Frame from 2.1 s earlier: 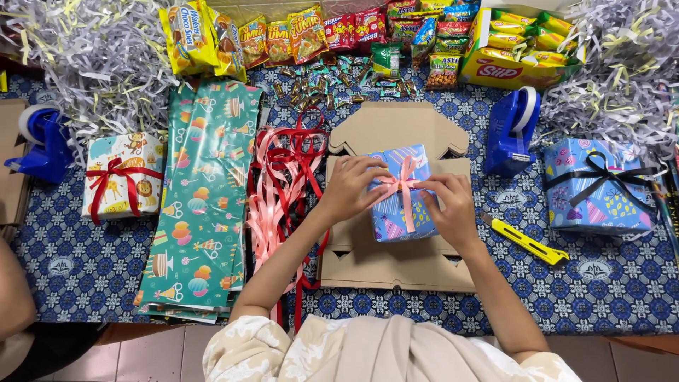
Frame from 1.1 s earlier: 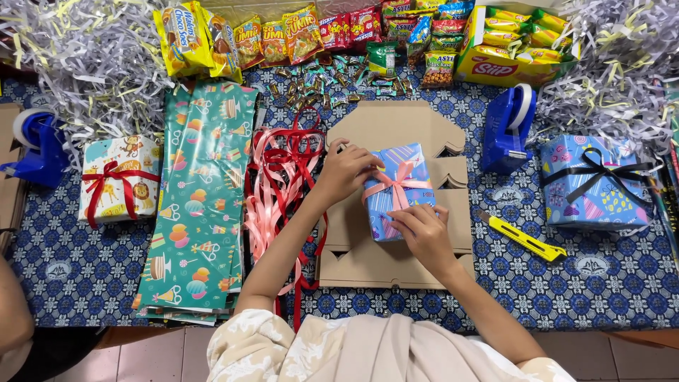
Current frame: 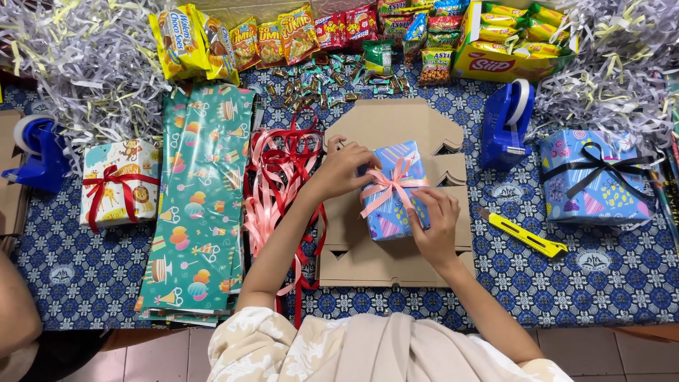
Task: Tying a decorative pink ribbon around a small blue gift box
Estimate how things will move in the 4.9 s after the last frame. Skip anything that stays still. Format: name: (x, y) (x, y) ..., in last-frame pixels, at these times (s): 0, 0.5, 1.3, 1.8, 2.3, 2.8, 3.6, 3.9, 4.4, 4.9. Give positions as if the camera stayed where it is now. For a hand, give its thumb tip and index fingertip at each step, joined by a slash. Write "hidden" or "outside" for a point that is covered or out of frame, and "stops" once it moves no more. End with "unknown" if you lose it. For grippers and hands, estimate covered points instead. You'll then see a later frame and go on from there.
right hand: (409, 208)/(412, 191) (422, 181)/(417, 172) (390, 192)/(392, 183) (390, 189)/(395, 184) (391, 188)/(394, 184) (391, 187)/(393, 184) (393, 188)/(394, 182) (392, 187)/(393, 182) (392, 187)/(395, 183) (414, 191)/(415, 178)

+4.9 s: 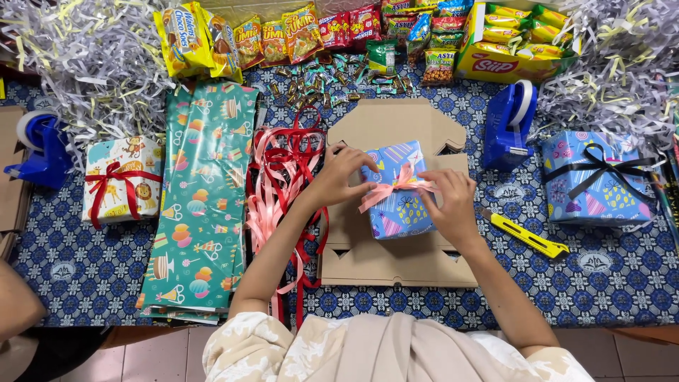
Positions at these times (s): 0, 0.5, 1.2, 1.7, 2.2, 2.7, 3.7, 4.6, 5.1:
left hand: (378, 188)/(375, 172) (379, 199)/(385, 184) (403, 176)/(418, 162) (397, 158)/(399, 158) (391, 153)/(397, 153) (378, 168)/(397, 146) (389, 208)/(395, 187) (393, 200)/(398, 187) (389, 200)/(399, 186)
right hand: (418, 190)/(419, 176) (387, 209)/(385, 198) (382, 206)/(388, 202) (403, 214)/(407, 198) (411, 224)/(409, 219) (414, 217)/(411, 209) (407, 194)/(406, 182) (402, 201)/(402, 181) (400, 199)/(401, 180)

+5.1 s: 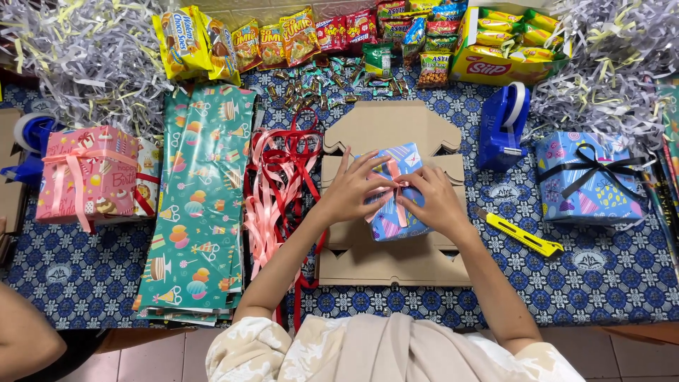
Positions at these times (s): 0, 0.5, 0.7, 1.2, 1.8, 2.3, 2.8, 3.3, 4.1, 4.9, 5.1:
left hand: (386, 200)/(395, 186) (402, 208)/(397, 180) (400, 207)/(393, 182) (401, 212)/(391, 166) (401, 221)/(382, 159) (400, 226)/(387, 158) (379, 195)/(379, 180) (392, 214)/(387, 181) (385, 212)/(389, 182) (403, 225)/(382, 171) (392, 215)/(373, 174)
right hand: (397, 199)/(397, 180) (398, 202)/(395, 176) (399, 202)/(397, 178) (398, 204)/(396, 171) (397, 226)/(396, 168) (399, 228)/(396, 172) (408, 206)/(408, 172) (394, 211)/(392, 171) (398, 224)/(395, 168) (393, 209)/(387, 155) (411, 195)/(406, 138)

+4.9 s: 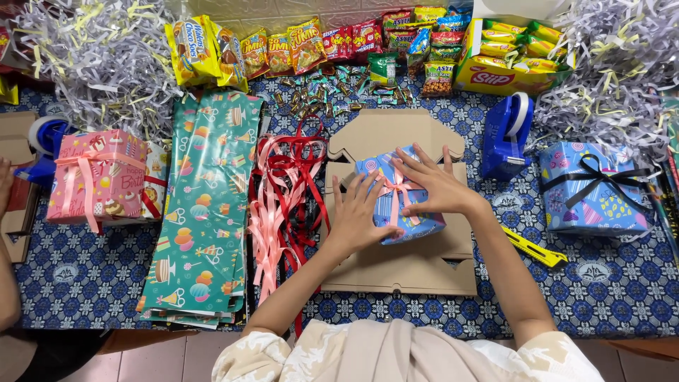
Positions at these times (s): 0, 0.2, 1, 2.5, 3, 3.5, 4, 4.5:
small blue patterned gift box: (400, 196) (399, 196) (401, 195) (629, 196) (651, 185) (644, 181) (637, 199) (637, 199)
pink ribbon tied in a bow: (399, 188) (399, 187) (399, 188) (640, 188) (660, 177) (655, 171) (654, 192) (654, 192)
left hand: (404, 232)/(385, 178) (394, 222)/(376, 181) (362, 211)/(351, 187) (577, 202)/(556, 167) (608, 192)/(583, 162) (604, 185)/(583, 156) (572, 210)/(588, 202) (459, 347)/(468, 354)
right hand: (396, 216)/(390, 162) (413, 203)/(409, 147) (449, 189)/(432, 164) outside outside outside outside outside

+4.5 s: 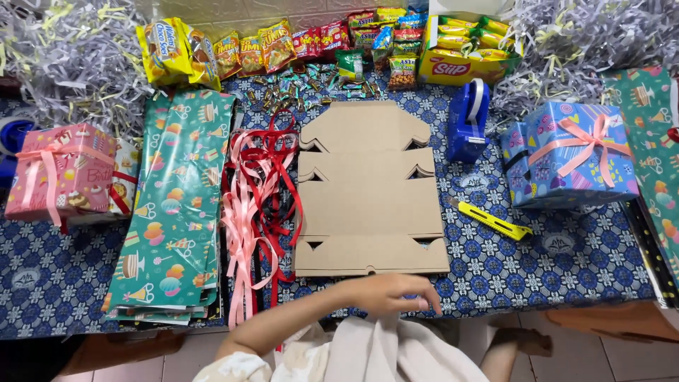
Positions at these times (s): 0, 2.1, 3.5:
left hand: (430, 305)/(442, 313) outside (358, 152)/(353, 134)
right hand: (557, 349)/(558, 344) (466, 306)/(466, 299) (375, 157)/(372, 162)

